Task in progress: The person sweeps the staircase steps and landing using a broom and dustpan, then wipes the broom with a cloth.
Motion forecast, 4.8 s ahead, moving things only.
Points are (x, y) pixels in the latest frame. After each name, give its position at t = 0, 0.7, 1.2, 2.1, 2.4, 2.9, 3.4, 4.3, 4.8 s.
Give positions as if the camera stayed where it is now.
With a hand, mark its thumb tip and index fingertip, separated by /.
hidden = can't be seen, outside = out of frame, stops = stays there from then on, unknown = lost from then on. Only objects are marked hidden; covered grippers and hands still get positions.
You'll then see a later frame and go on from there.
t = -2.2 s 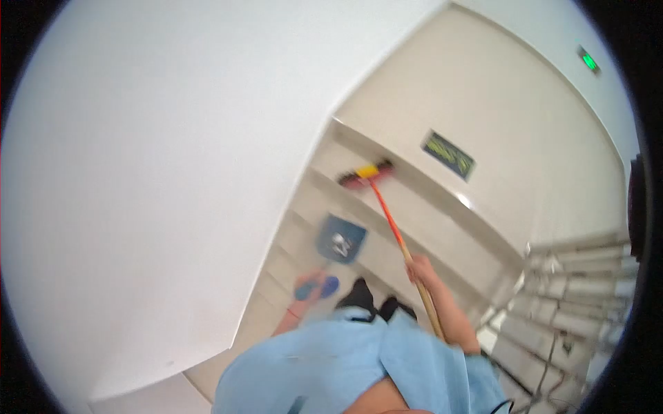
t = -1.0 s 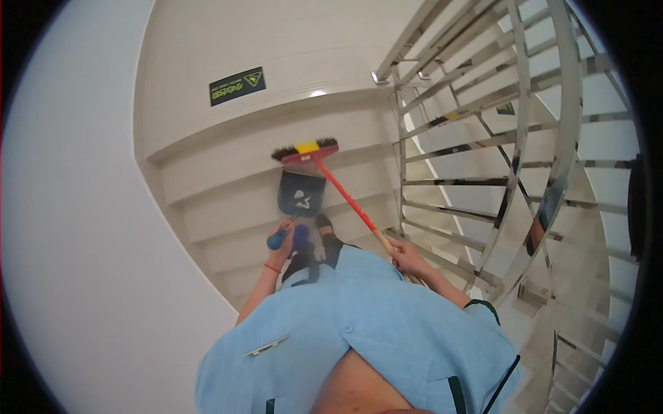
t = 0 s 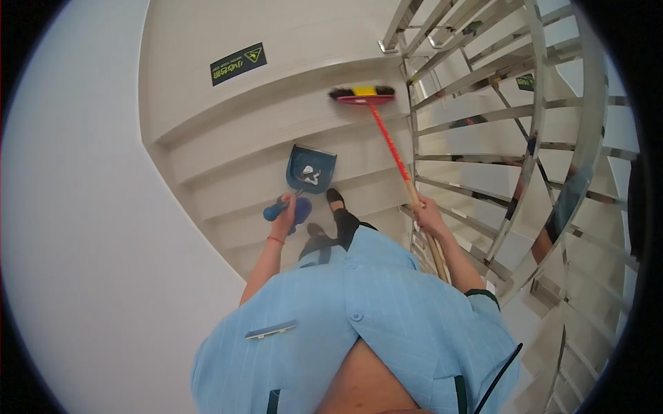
red-handled broom with black and yellow bristles: (394, 151) (253, 201) (231, 205) (368, 228) (365, 271) (413, 222) (403, 240) (386, 253) (342, 257)
blue long-handled dustpan: (310, 173) (249, 230) (225, 256) (316, 275) (327, 260) (344, 256) (346, 254) (340, 260) (301, 274)
dark blue cloth: (301, 210) (262, 264) (245, 287) (317, 304) (328, 287) (339, 284) (338, 282) (333, 281) (301, 300)
left hand: (294, 198)/(294, 199) (254, 261)/(254, 259) (240, 285)/(241, 285) (311, 299)/(311, 298) (323, 282)/(322, 280) (334, 277)/(332, 277) (330, 275)/(330, 275) (327, 274)/(325, 272) (294, 294)/(295, 293)
right hand: (414, 206)/(411, 194) (320, 220)/(309, 208) (257, 204)/(245, 201) (389, 273)/(387, 258) (395, 314)/(394, 300) (418, 257)/(420, 245) (419, 284)/(418, 272) (398, 299)/(401, 284) (361, 307)/(364, 293)

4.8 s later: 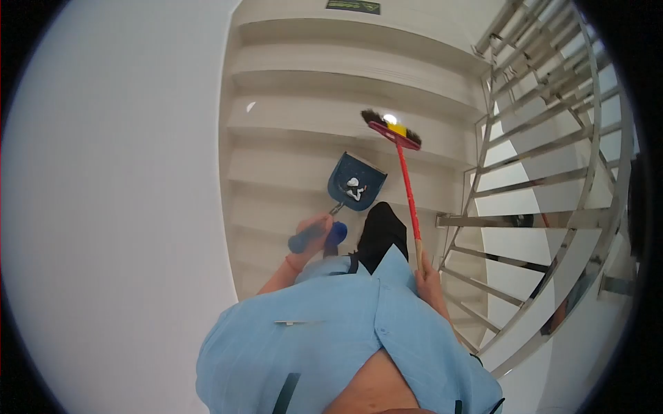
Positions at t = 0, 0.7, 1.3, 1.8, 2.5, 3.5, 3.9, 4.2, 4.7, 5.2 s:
red-handled broom with black and yellow bristles: (408, 188) (275, 164) (370, 197) (454, 170) (487, 204) (493, 212) (488, 200) (479, 204) (457, 204) (487, 187)
blue long-handled dustpan: (355, 185) (273, 222) (303, 229) (315, 221) (320, 217) (313, 214) (315, 213) (315, 212) (314, 213) (314, 217)
dark blue cloth: (337, 233) (284, 265) (288, 258) hidden hidden hidden hidden hidden hidden hidden
left hand: (330, 220)/(330, 219) (276, 256)/(276, 256) (282, 243)/(281, 240) (293, 223)/(293, 221) (293, 218)/(293, 216) (287, 222)/(288, 220) (285, 220)/(285, 219) (282, 221)/(282, 219) (278, 228)/(278, 226) (281, 227)/(281, 226)
right hand: (417, 273)/(424, 251) (307, 178)/(292, 168) (406, 258)/(407, 244) (424, 258)/(434, 250) (416, 288)/(410, 284) (436, 271)/(425, 267) (433, 253)/(421, 253) (426, 255)/(414, 257) (397, 257)/(385, 261) (451, 220)/(439, 224)

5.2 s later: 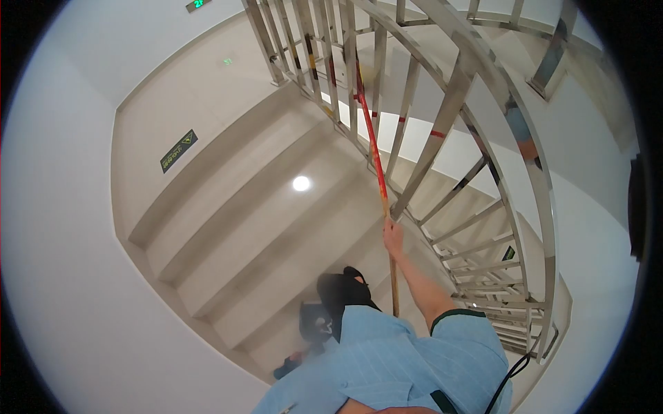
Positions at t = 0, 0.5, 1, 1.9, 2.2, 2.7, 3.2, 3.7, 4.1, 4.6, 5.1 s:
red-handled broom with black and yellow bristles: (378, 166) (375, 148) (378, 156) (377, 242) (312, 280) (270, 305) (324, 266) (306, 227) (348, 272) (355, 263) (385, 223)
blue long-handled dustpan: (317, 322) (316, 317) (317, 315) (304, 327) (286, 336) (283, 335) (291, 324) (311, 306) (312, 301) (317, 298) (331, 292)
dark blue cloth: hidden hidden hidden hidden (300, 358) (308, 361) (310, 354) (330, 333) (336, 322) (339, 325) (347, 327)
left hand: (304, 350)/(304, 350) (309, 348)/(308, 348) (311, 347)/(312, 349) (308, 353)/(306, 351) (295, 355)/(294, 356) (301, 361)/(300, 360) (302, 348)/(302, 349) (320, 330)/(320, 330) (329, 321)/(324, 319) (329, 323)/(328, 323) (336, 319)/(336, 320)
right hand: (386, 218)/(385, 231) (386, 171)/(387, 186) (395, 213)/(395, 227) (420, 318)/(430, 323) (390, 307)/(399, 303) (292, 295)/(279, 297) (400, 283)/(389, 273) (354, 253)/(339, 238) (432, 293)/(415, 280) (415, 291)/(402, 276) (427, 252)/(417, 238)

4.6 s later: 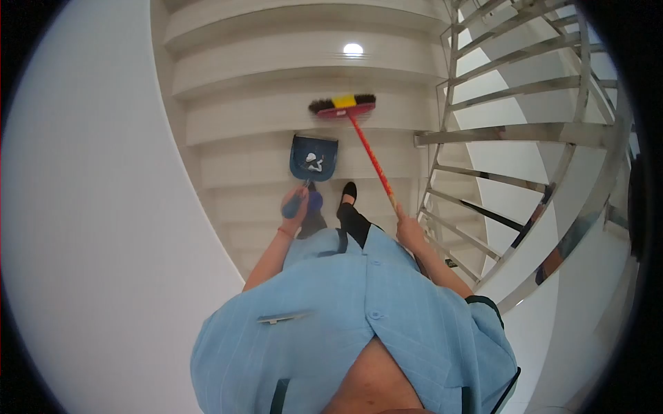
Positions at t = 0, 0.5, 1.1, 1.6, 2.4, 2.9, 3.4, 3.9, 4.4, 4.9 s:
red-handled broom with black and yellow bristles: (371, 155) (424, 148) (408, 179) (438, 154) (357, 182) (256, 164) (215, 164) (311, 187) (394, 205) (391, 223)
blue long-handled dustpan: (313, 159) (331, 164) (338, 163) (336, 166) (267, 179) (225, 191) (218, 220) (231, 216) (300, 220) (329, 219)
dark blue cloth: (314, 201) (321, 208) (326, 200) (322, 206) (266, 212) (227, 230) (224, 261) (232, 253) (281, 250) (311, 248)
left hand: (306, 192)/(306, 191) (317, 193)/(315, 194) (317, 188)/(316, 189) (314, 192)/(313, 193) (261, 206)/(261, 203) (223, 223)/(223, 223) (217, 256)/(219, 257) (228, 245)/(228, 246) (280, 240)/(280, 238) (311, 238)/(311, 236)
right hand: (400, 225)/(400, 203) (434, 203)/(436, 185) (436, 252)/(435, 231) (442, 209)/(446, 193) (355, 241)/(362, 223) (294, 232)/(290, 209) (245, 173)/(233, 166) (354, 239)/(346, 221) (391, 259)/(398, 245) (382, 282)/(390, 270)

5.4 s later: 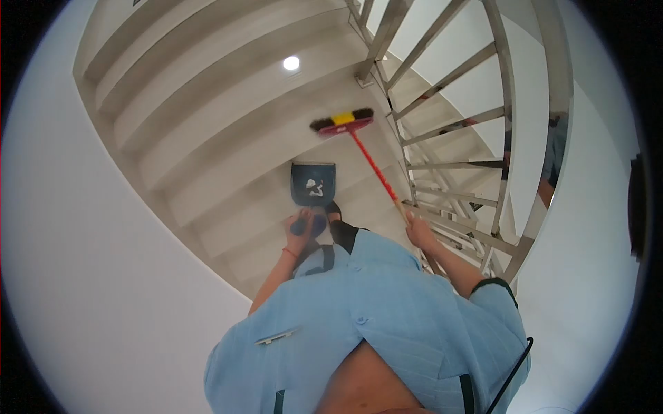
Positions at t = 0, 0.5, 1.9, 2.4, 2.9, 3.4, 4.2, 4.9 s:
red-handled broom with black and yellow bristles: (374, 167) (344, 150) (195, 208) (264, 233) (295, 264) (367, 203) (380, 203) (363, 222)
blue long-handled dustpan: (313, 185) (294, 183) (189, 266) (217, 279) (262, 258) (303, 243) (311, 243) (304, 236)
dark blue cloth: (318, 224) (309, 212) (211, 292) (229, 300) (270, 282) (308, 271) (310, 269) (305, 265)
left hand: (312, 216)/(310, 210) (305, 215)/(303, 212) (209, 295)/(209, 295) (222, 296)/(223, 297) (265, 279)/(263, 275) (303, 265)/(303, 262) (303, 262)/(302, 262) (298, 256)/(299, 257)
right hand: (410, 227)/(407, 208) (400, 205)/(393, 184) (220, 200)/(210, 199) (312, 272)/(306, 260) (336, 310)/(331, 296) (381, 247)/(383, 233) (393, 251)/(395, 237) (379, 276)/(381, 259)

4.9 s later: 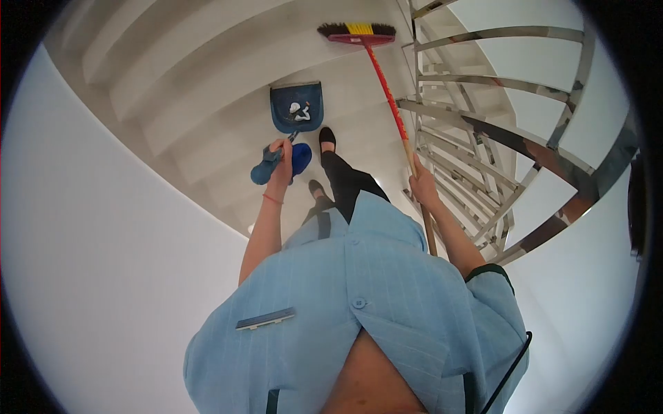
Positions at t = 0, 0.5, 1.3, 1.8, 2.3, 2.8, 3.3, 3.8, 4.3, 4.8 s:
red-handled broom with black and yellow bristles: (388, 94) (363, 110) (227, 183) (237, 149) (333, 169) (334, 176) (387, 158) (391, 181) (375, 162) (378, 153)
blue long-handled dustpan: (296, 109) (279, 141) (230, 214) (236, 227) (261, 204) (277, 186) (312, 179) (323, 175) (330, 171) (324, 167)
dark blue cloth: (300, 157) (291, 173) (253, 247) (256, 257) (265, 233) (280, 215) (309, 213) (314, 208) stops
left hand: (288, 142)/(289, 144) (282, 163)/(283, 162) (248, 245)/(248, 245) (249, 252)/(250, 251) (260, 226)/(260, 221) (278, 211)/(277, 206) (306, 205)/(304, 201) (307, 198)/(307, 199) stops
right hand: (414, 178)/(416, 152) (384, 185)/(386, 161) (279, 190)/(264, 180) (275, 143)/(261, 137) (379, 212)/(378, 197) (349, 228)/(353, 215) (399, 213)/(404, 199) (399, 234)/(404, 219) (400, 220)/(402, 203) (403, 211)/(405, 194)

